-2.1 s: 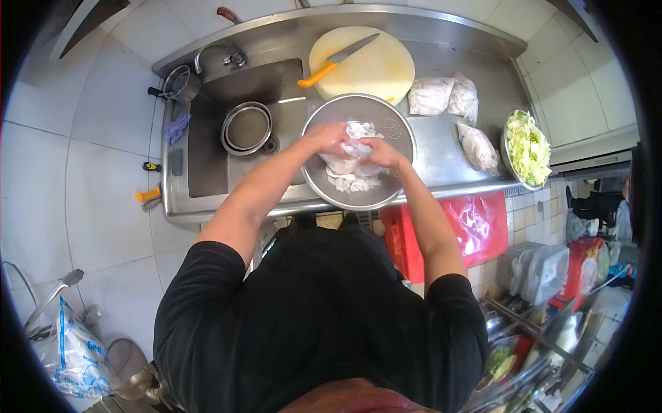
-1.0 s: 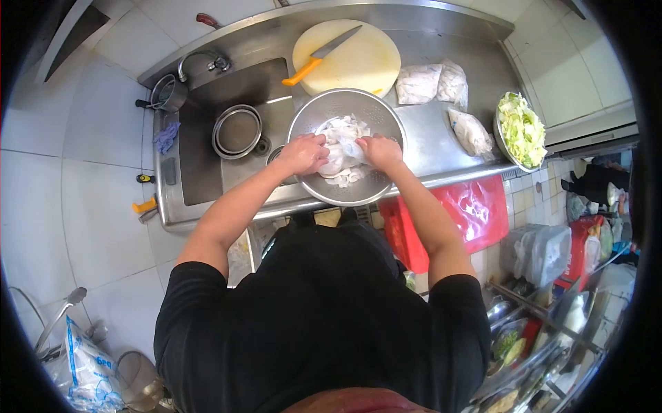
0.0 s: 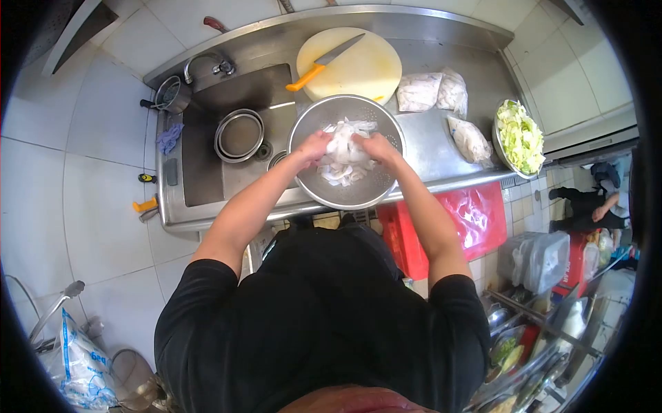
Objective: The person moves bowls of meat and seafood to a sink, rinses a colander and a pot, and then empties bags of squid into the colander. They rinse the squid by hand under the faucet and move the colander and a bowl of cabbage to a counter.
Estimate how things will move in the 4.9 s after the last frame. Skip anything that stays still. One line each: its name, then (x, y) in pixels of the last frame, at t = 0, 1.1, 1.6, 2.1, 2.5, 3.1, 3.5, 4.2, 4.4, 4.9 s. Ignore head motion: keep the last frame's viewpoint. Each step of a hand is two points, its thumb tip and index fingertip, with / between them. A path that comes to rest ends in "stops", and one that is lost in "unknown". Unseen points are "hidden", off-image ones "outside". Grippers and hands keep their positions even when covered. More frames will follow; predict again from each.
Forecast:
clear plastic squid bag: (343, 146) (350, 143) (344, 138) (326, 175) (336, 140) (327, 127) (235, 129) hidden hidden hidden
clear plastic squid bag: (418, 92) (418, 92) (418, 92) (418, 92) (418, 92) (418, 92) (418, 92) (414, 104) (411, 124) (420, 132)
left hand: (332, 136)/(333, 138) (327, 126)/(326, 129) (316, 130)/(324, 132) (329, 157)/(327, 165) (317, 138)/(321, 140) (314, 128)/(316, 128) (231, 150)/(226, 135) (188, 254)/(184, 256) (186, 214)/(179, 212) (289, 133)/(288, 123)
right hand: (355, 137)/(364, 145) (380, 130)/(380, 134) (376, 128)/(377, 130) (329, 175)/(330, 172) (343, 168)/(342, 157) (358, 138)/(356, 123) (395, 100)/(399, 90) (415, 108)/(420, 111) (413, 136)/(422, 122) (429, 140)/(435, 138)

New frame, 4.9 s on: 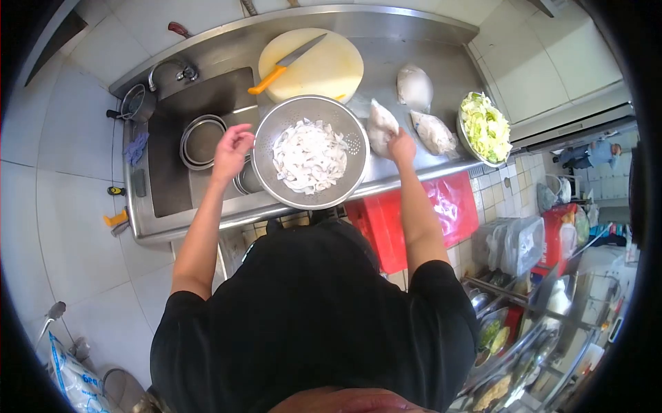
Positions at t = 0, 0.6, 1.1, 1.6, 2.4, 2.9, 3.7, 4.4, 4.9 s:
clear plastic squid bag: (383, 128) (323, 145) (296, 170) (297, 166) (301, 169) (304, 171) (309, 143) (317, 132) (300, 152)
left hand: (251, 137)/(250, 127) (325, 143)/(329, 125) (299, 159)/(301, 159) (297, 155)/(301, 152) (298, 159)/(295, 157) (281, 176)/(279, 165) (306, 162)/(287, 130) (299, 115)/(293, 122) (306, 141)/(303, 124)
right hand: (392, 135)/(398, 133) (337, 141)/(333, 133) (305, 156)/(301, 151) (302, 148)/(302, 145) (301, 151)/(299, 154) (321, 179)/(333, 161) (314, 152)/(333, 124) (329, 110)/(332, 112) (291, 144)/(289, 137)

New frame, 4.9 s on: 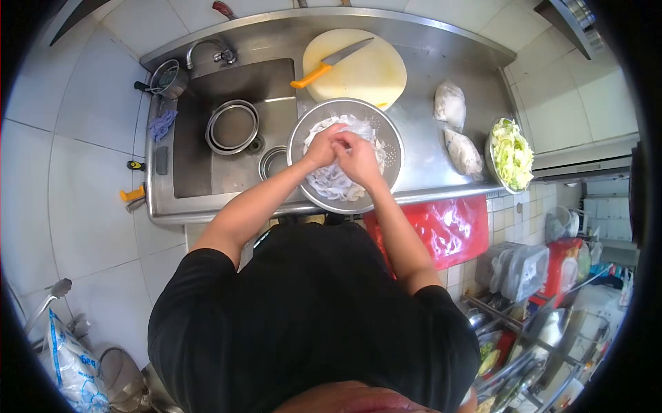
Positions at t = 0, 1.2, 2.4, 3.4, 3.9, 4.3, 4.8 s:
clear plastic squid bag: (339, 155) (178, 205) hidden hidden hidden hidden hidden
clear plastic squid bag: (463, 152) (457, 146) (339, 173) (324, 176) (323, 181) (328, 163) (336, 177)
left hand: (347, 145)/(346, 127) (172, 201)/(175, 198) (331, 163)/(335, 144) (319, 170)/(313, 161) (323, 171)/(311, 164) (311, 169)/(302, 167) (317, 174)/(317, 142)
right hand: (336, 147)/(335, 140) (455, 159)/(470, 148) (336, 150)/(340, 142) (327, 166)/(322, 159) (328, 172)/(327, 171) (358, 155)/(368, 152) (351, 163)/(368, 139)

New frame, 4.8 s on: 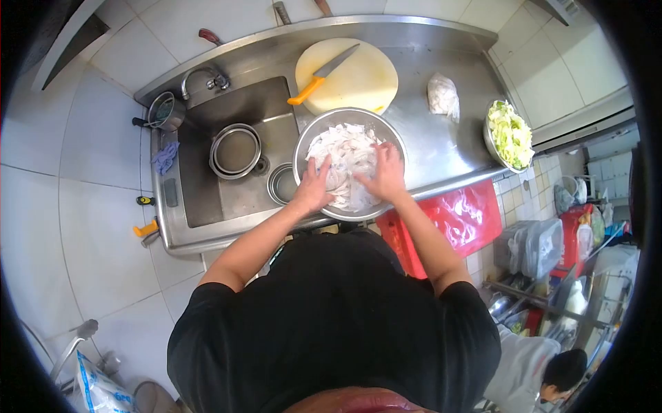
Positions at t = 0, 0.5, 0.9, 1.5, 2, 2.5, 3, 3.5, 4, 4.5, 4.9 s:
clear plastic squid bag: (350, 186) (361, 148) (370, 141) (274, 156) hidden hidden hidden hidden hidden hidden hidden
clear plastic squid bag: (443, 96) (443, 96) (443, 96) (450, 94) (439, 110) (422, 145) (340, 188) (349, 191) stops
left hand: (329, 186)/(324, 155) (334, 137)/(333, 135) (346, 126)/(342, 120) (261, 152)/(264, 147) (199, 284)/(198, 287) (225, 194)/(222, 184) (336, 181)/(343, 159) (341, 181)/(349, 173) (344, 180)/(350, 174) (345, 184)/(342, 173) (334, 191)/(325, 178)
right hand: (361, 170)/(374, 145) (391, 139)/(386, 128) (400, 138)/(396, 127) (430, 99)/(444, 88) (427, 119)/(436, 120) (435, 133)/(447, 140) (340, 174)/(346, 162) (359, 169)/(359, 169) (356, 165)/(354, 164) (353, 174)/(357, 176) (370, 189)/(380, 176)

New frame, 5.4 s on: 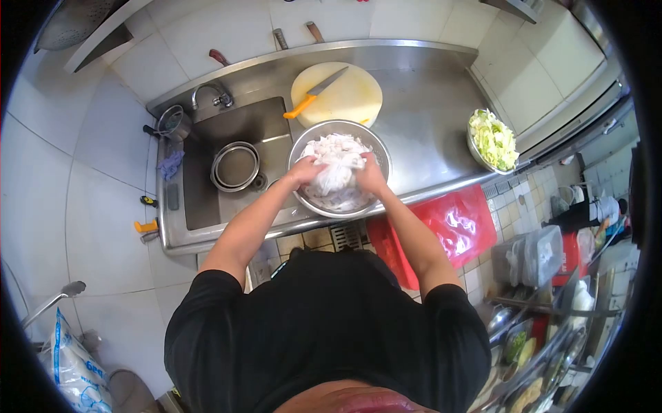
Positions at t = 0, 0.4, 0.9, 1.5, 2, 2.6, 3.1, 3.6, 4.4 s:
large steel colander: (339, 169) (339, 169) (339, 169) (339, 169) (339, 169) (339, 169) (342, 168) (338, 169) (300, 166)
clear plastic squid bag: (335, 178) (338, 150) (348, 131) (342, 132) (329, 137) (317, 143) (190, 251) hidden hidden
pile of white squid pieces: (337, 160) (337, 160) (337, 160) (337, 160) (337, 160) (337, 160) (339, 171) (336, 171) (300, 162)
left hand: (329, 164)/(321, 162) (324, 143)/(323, 152) (330, 121)/(331, 128) (323, 120)/(323, 121) (324, 146)/(324, 125) (312, 145)/(315, 144) (177, 255)/(183, 246) (289, 186)/(282, 189) (272, 175)/(268, 169)
right hand: (357, 170)/(364, 156) (351, 142)/(351, 142) (370, 122)/(367, 120) (365, 115)/(364, 116) (337, 124)/(333, 117) (341, 151)/(349, 148) (382, 156)/(387, 153) (378, 154)/(379, 158) (341, 156)/(340, 155)

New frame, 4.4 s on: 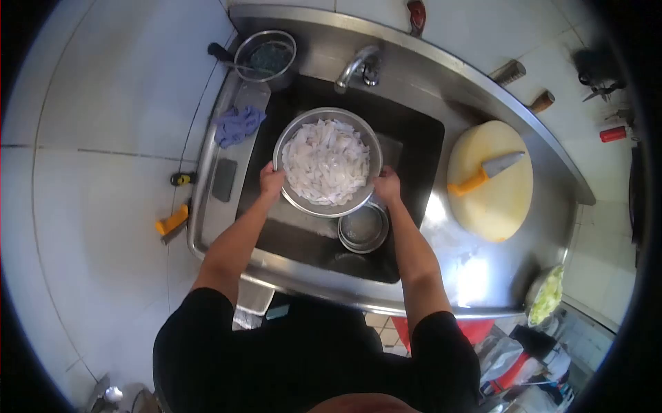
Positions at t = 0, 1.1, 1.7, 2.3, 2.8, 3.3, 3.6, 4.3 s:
pile of white squid pieces: (326, 162) (328, 154) (328, 154) (328, 154) (328, 154) (328, 154) (328, 151) (324, 148)
left hand: (284, 172)/(284, 162) (360, 78)/(356, 70) (335, 135)/(338, 143) (316, 114)/(325, 127) (311, 111)/(330, 128) (318, 121)/(321, 126) (331, 172)/(322, 146) (323, 159)/(320, 145)
right hand: (375, 178)/(378, 172) (420, 219)/(424, 221) stops

